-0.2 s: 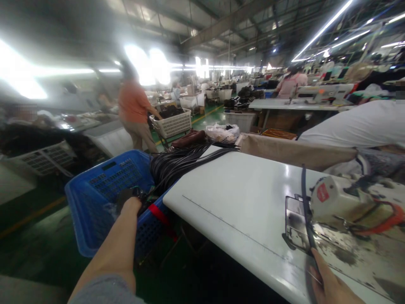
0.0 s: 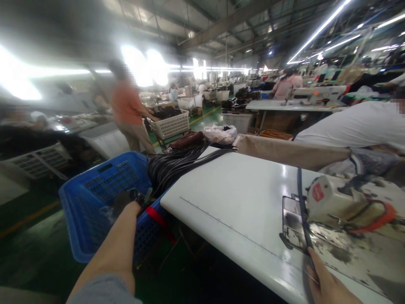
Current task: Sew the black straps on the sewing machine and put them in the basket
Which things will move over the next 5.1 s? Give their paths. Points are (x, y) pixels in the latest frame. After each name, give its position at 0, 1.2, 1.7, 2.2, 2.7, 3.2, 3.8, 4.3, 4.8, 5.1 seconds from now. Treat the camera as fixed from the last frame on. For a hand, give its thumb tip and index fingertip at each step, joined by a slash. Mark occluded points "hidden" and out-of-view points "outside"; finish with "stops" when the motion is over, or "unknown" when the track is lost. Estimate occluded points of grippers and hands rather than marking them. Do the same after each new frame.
black strap: hidden hidden hidden (306, 207) (310, 184) (313, 176) (313, 177) (309, 174) (288, 178) (279, 176)
bunch of black straps: (186, 167) (181, 156) (183, 155) (179, 167) stops
left hand: (147, 198)/(143, 199) (191, 161)/(194, 157) (197, 160)/(202, 159) (230, 187)/(238, 184) (294, 247)/(309, 243) (290, 240)/(306, 238) (292, 236)/(305, 233) (305, 215)/(312, 215) (296, 218)/(298, 217) (292, 224)/(294, 225)

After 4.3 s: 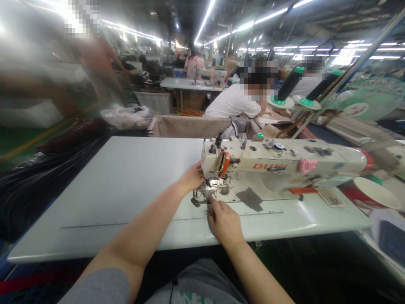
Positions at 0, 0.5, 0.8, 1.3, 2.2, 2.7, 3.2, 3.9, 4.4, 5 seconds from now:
black strap: (204, 141) (191, 149) (183, 150) (184, 156) (171, 187) (173, 185) (177, 183) (206, 229) (206, 234) (206, 233)
small thread snips: hidden hidden hidden (219, 209) (238, 225) hidden hidden hidden hidden hidden
left hand: (208, 173)/(212, 171) (203, 178)/(204, 176) (201, 183)/(201, 184) (203, 192)/(205, 190) (207, 214)/(208, 199) (213, 213)/(211, 207) (212, 211)/(211, 205) (211, 210)/(211, 205) (210, 210)/(212, 204) (205, 207)/(209, 202)
right hand: (214, 213)/(210, 199) (215, 213)/(210, 200) (215, 213)/(210, 200) (218, 210)/(213, 201) (242, 228)/(232, 226) (359, 298)/(350, 294) outside (298, 288)/(296, 291) (304, 277)/(298, 282) (314, 274)/(307, 277)

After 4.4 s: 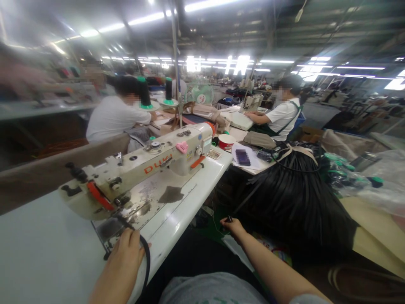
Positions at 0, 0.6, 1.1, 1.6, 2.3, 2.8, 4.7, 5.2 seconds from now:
black strap: (148, 263) (147, 263) (145, 264) (147, 243) (96, 204) (78, 193) hidden (90, 182)
black strap: (246, 201) (246, 195) (242, 197) (200, 205) (170, 221) (169, 217) (139, 238) (140, 237)
left hand: (140, 238)/(139, 231) (131, 241)/(136, 231) (133, 241)/(134, 231) (131, 239)/(136, 228) (132, 237)/(136, 229) (133, 235)/(136, 230) unknown
right hand: (227, 208)/(227, 213) (227, 202)/(227, 207) (221, 201)/(220, 206) (195, 218)/(197, 214) (169, 227)/(169, 219) (168, 223)/(169, 216) (143, 242)/(139, 233) (144, 240)/(138, 232)

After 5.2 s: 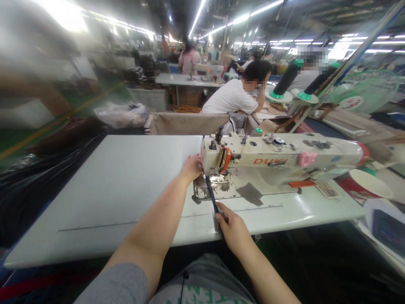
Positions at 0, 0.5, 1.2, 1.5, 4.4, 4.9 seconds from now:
black strap: (203, 144) (193, 149) (166, 172) (166, 177) (82, 164) (82, 164)
black strap: (216, 208) (215, 206) (209, 192) (209, 192) hidden hidden
small thread snips: hidden (228, 212) (191, 200) (184, 196) hidden hidden
left hand: (204, 168)/(207, 163) (196, 158)/(195, 163) (174, 182)/(171, 183) (172, 190)/(170, 190) unknown
right hand: (218, 213)/(214, 202) (222, 209)/(221, 199) (189, 194)/(187, 202) (182, 189)/(181, 199) unknown

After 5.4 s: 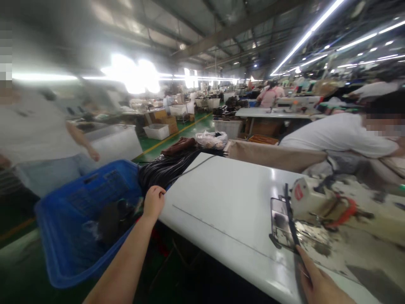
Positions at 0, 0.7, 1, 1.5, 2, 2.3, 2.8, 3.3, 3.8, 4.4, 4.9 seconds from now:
black strap: (184, 175) (195, 169) stops
black strap: hidden (296, 249) (301, 264) (307, 282) (307, 283) (307, 285) (305, 278) (304, 278) (299, 253) (292, 226) (288, 183)
small thread snips: hidden (301, 280) (303, 286) (320, 291) (338, 296) (305, 270) (331, 279) (364, 290) (368, 295) (365, 293) (363, 292)
left hand: (159, 194)/(164, 193) (285, 249)/(296, 242) (287, 252)/(300, 246) (290, 252)/(297, 242) (289, 252)/(296, 242) (287, 250)/(295, 242) (289, 253)/(296, 241) (293, 255)/(297, 242) (308, 277)/(298, 240) (299, 262)/(298, 246) (298, 257)/(296, 239)

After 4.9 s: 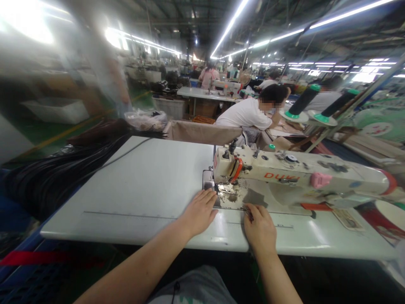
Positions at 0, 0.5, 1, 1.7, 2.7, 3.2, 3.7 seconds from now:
black strap: (214, 154) (214, 153) (215, 151) (206, 155) (194, 161) (198, 165) (192, 189)
left hand: (218, 208)/(218, 195) (217, 204)/(218, 192) (211, 192)/(215, 190) (212, 183)/(216, 181) (210, 194)/(212, 193) (220, 201)/(217, 197) (216, 213)/(219, 200)

